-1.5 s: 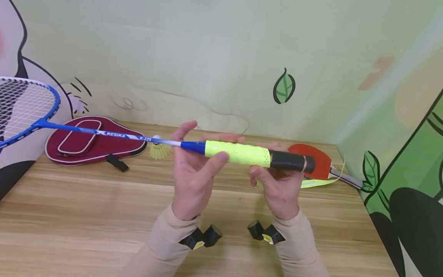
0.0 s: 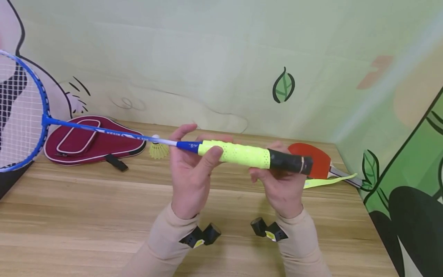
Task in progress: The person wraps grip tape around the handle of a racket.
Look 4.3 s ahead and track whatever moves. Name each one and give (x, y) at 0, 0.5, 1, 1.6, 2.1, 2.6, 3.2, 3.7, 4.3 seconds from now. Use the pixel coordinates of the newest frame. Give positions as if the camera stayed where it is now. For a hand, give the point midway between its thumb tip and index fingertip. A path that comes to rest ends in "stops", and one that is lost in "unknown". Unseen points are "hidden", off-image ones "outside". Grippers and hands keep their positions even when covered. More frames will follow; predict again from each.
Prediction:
right hand: (248, 163) (250, 155) (252, 162) (250, 160) (251, 155) (251, 156) (255, 156) (251, 155) (251, 158)

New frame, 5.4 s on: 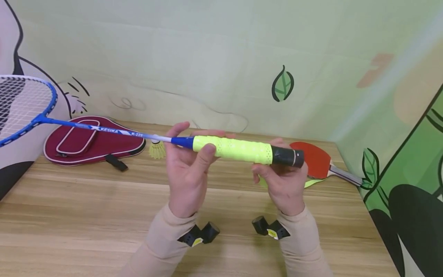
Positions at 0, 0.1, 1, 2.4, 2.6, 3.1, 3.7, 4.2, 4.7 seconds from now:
right hand: (250, 158) (250, 158) (254, 154) (250, 160) (251, 156) (255, 151) (255, 157) (254, 154) (254, 149)

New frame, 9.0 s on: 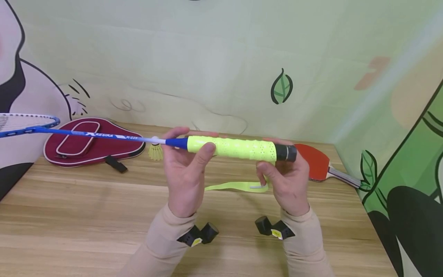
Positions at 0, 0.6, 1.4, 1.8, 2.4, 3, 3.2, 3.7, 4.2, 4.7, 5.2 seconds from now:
right hand: (254, 151) (254, 152) (254, 152) (254, 153) (255, 155) (257, 153) (256, 155) (259, 153) (262, 152) stops

